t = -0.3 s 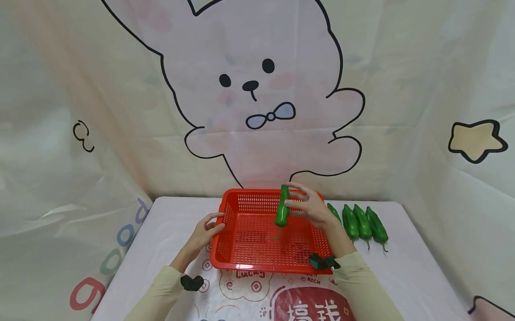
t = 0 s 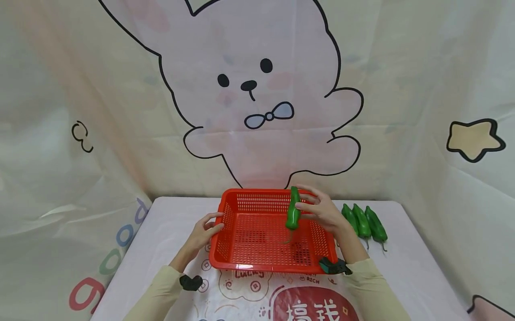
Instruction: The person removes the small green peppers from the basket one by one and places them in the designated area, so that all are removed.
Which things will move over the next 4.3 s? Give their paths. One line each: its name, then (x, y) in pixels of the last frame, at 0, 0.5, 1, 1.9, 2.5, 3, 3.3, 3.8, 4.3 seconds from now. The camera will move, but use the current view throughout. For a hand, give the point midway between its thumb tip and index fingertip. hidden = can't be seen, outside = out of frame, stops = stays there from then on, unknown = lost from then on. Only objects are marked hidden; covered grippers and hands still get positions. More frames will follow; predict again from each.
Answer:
small green pepper: (293, 210) (319, 213) (340, 217) (364, 224) (384, 223) (395, 223) (395, 222) (390, 222) (389, 224)
right hand: (301, 196) (328, 199) (349, 205) (370, 213) (389, 214) (400, 213) (399, 214) (394, 216) (393, 217)

